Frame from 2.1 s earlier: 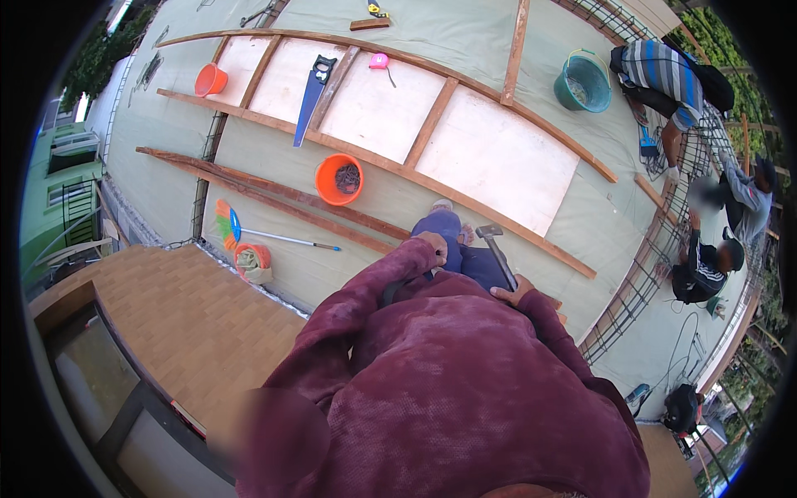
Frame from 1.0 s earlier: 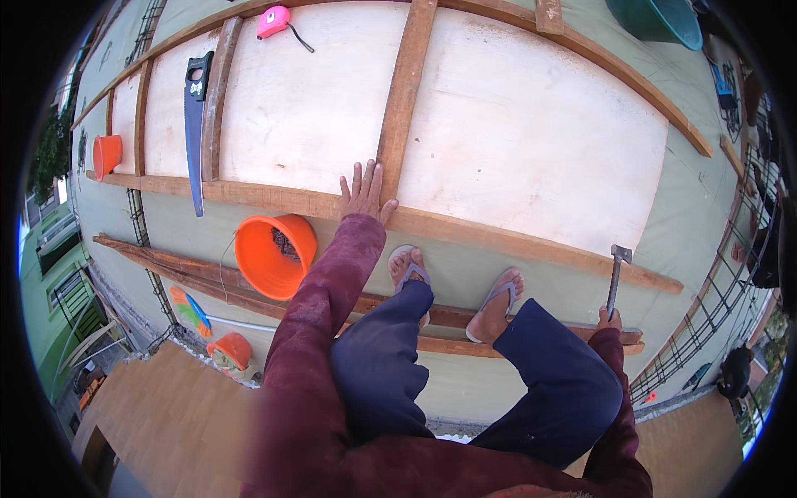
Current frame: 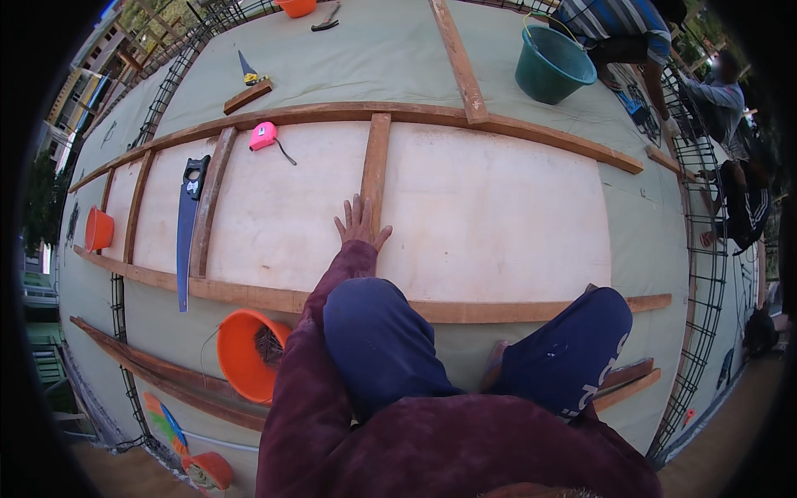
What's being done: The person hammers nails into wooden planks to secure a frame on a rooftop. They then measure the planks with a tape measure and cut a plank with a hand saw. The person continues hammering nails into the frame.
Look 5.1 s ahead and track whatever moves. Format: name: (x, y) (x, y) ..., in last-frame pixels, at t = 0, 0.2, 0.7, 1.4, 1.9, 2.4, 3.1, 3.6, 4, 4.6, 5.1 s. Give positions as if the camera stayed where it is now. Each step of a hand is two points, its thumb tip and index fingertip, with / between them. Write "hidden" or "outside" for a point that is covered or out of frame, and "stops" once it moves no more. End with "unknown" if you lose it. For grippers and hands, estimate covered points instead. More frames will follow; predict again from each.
long wooden plank: (453, 47) (453, 47) (453, 47) (424, 23) (470, 18) (498, 57) (455, 128) (421, 121) (371, 153) (341, 139) (338, 138)
right hand: (572, 372)/(579, 374) (575, 377)/(580, 378) (565, 192)/(569, 183) (458, 140)/(468, 110) (455, 146)/(460, 127) (480, 176)/(479, 153) (490, 268)/(495, 227) (466, 271)/(479, 234) (392, 294)/(400, 257) (372, 255)/(383, 223) (359, 217)/(373, 188)

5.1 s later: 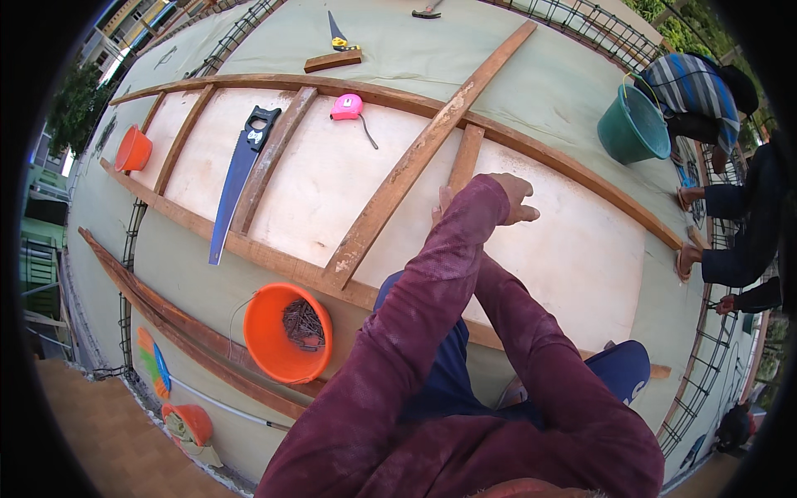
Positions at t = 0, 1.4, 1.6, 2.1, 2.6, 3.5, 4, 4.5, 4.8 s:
pink tape measure: (346, 107) (369, 124) (435, 150) (556, 249) (524, 328) (406, 281) (404, 283) (393, 298) (392, 294)
left hand: (535, 214)/(523, 190) (327, 124)/(355, 106) (379, 137)/(421, 124) (521, 200)/(547, 215) (523, 338)/(531, 305) (398, 288)/(409, 279) (401, 291)/(412, 278) (410, 281)/(403, 282) (407, 279)/(401, 275)
right hand: (428, 221)/(447, 196) (419, 218)/(432, 194) (446, 197)/(441, 197) (560, 253)/(538, 258) (530, 322)/(518, 326) (569, 340)/(571, 343) (573, 337)/(574, 338) stops

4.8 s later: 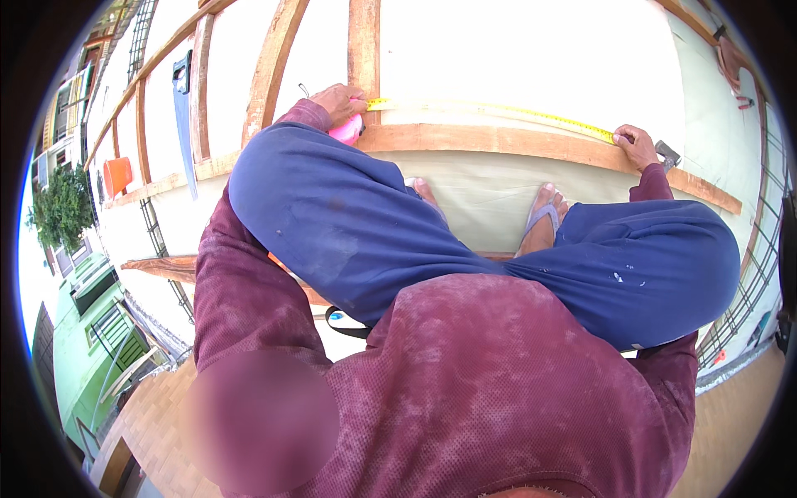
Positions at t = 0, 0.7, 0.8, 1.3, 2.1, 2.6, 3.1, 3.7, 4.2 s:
pink tape measure: (346, 128) (360, 123) (363, 118) (352, 123) (353, 123) (331, 112) (339, 79) outside outside
left hand: (362, 107)/(359, 106) (364, 98)/(359, 101) (370, 93)/(360, 99) (360, 97)/(349, 103) (353, 97)/(345, 104) (306, 94)/(311, 92) (341, 72)/(348, 81) outside outside
right hand: (617, 138)/(618, 139) (622, 138)/(622, 137) (621, 139)/(620, 138) (614, 121)/(614, 120) (615, 114)/(614, 114) (694, 45)/(689, 48) (725, 53)/(721, 54) (643, 5)/(643, 7) outside

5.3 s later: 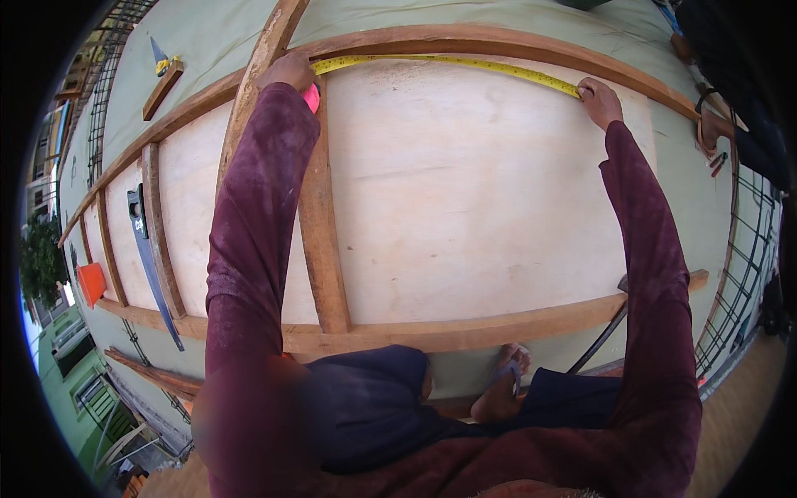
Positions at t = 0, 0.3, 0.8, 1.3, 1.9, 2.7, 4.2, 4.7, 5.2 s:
pink tape measure: (311, 97) (321, 89) (304, 99) (305, 97) (308, 96) (424, 480) hidden (211, 420) (544, 466)
left hand: (303, 71)/(304, 66) (305, 66)/(304, 62) (297, 69)/(297, 68) (298, 69)/(294, 69) (297, 68)/(294, 68) (402, 475)/(439, 235) (343, 359)/(335, 355) (179, 442)/(175, 404) (529, 467)/(534, 416)
right hand: (583, 88)/(583, 88) (589, 88)/(589, 90) (576, 72)/(574, 70) (576, 71)/(574, 69) (575, 78)/(574, 77) (761, 247)/(741, 200) (550, 308)/(543, 303) outside/(640, 471) outside/(579, 470)

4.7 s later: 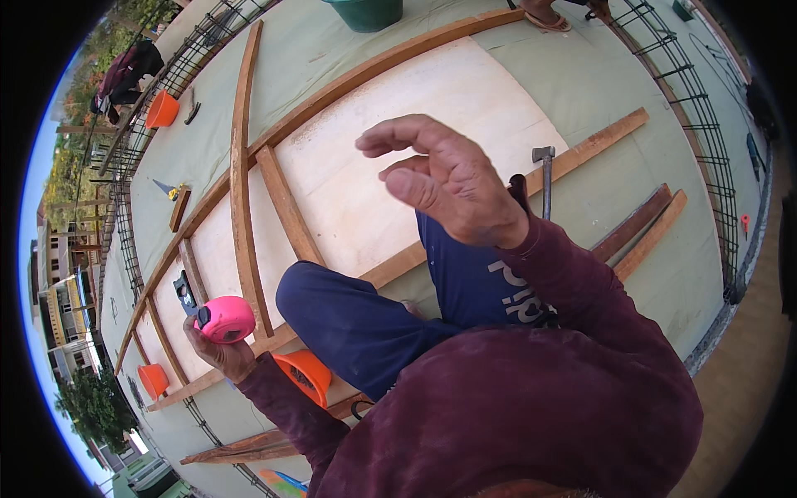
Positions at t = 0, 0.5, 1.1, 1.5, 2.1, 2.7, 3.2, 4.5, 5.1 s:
pink tape measure: (225, 320) (420, 229) (582, 248) (590, 316) (580, 291) (573, 288) (568, 288) (567, 293) (602, 311)
left hand: (199, 328)/(203, 311) (367, 204)/(377, 191) (321, 117)/(320, 115) (403, 98)/(398, 111) (406, 214)/(407, 210) (396, 229)/(396, 223) (386, 227)/(386, 224) (387, 221)/(388, 213) (242, 245)/(228, 245)
right hand: (422, 172)/(391, 126) (408, 265)/(413, 190) (568, 294)/(559, 259) (587, 309)/(580, 304) (575, 276)/(572, 271) (568, 274)/(563, 270) (563, 274)/(560, 278) (557, 284)/(560, 279) (598, 301)/(592, 285)

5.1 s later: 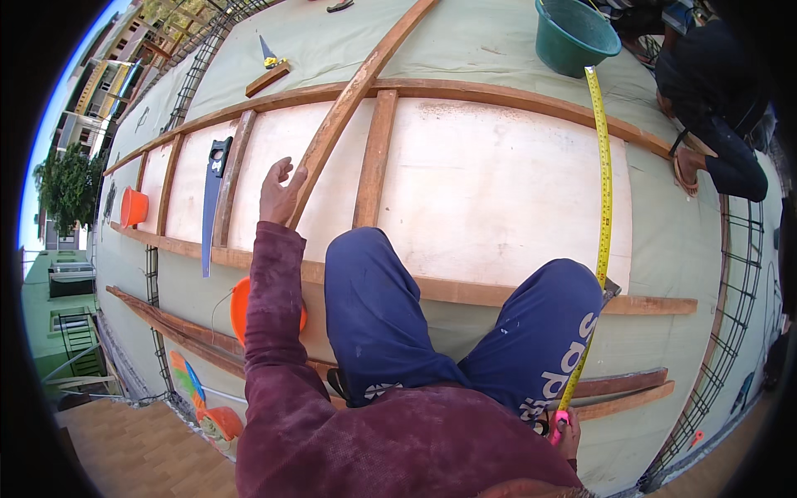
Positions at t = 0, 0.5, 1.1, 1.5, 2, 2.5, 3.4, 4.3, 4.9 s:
long wooden plank: (345, 106) (365, 122) (346, 190) (320, 258) (332, 286) (393, 218) stops
pink tape measure: (559, 427) (651, 333) (581, 202) (416, 177) (345, 186) (352, 181) (340, 193) (358, 192) (357, 193)
left hand: (301, 173)/(285, 162) (341, 226)/(318, 210) (325, 317)/(302, 300) (301, 377)/(276, 362) (314, 405)/(288, 390) (314, 376)/(284, 375) (311, 336)/(308, 338) (317, 279)/(318, 276) (325, 275)/(324, 274)
right hand: (562, 418)/(564, 402) (668, 328)/(665, 294) (583, 189)/(568, 156) (415, 180)/(399, 176) (341, 197)/(341, 195) (348, 186)/(352, 193) (346, 199)/(342, 198) (356, 198)/(347, 196) (360, 200)/(346, 199)

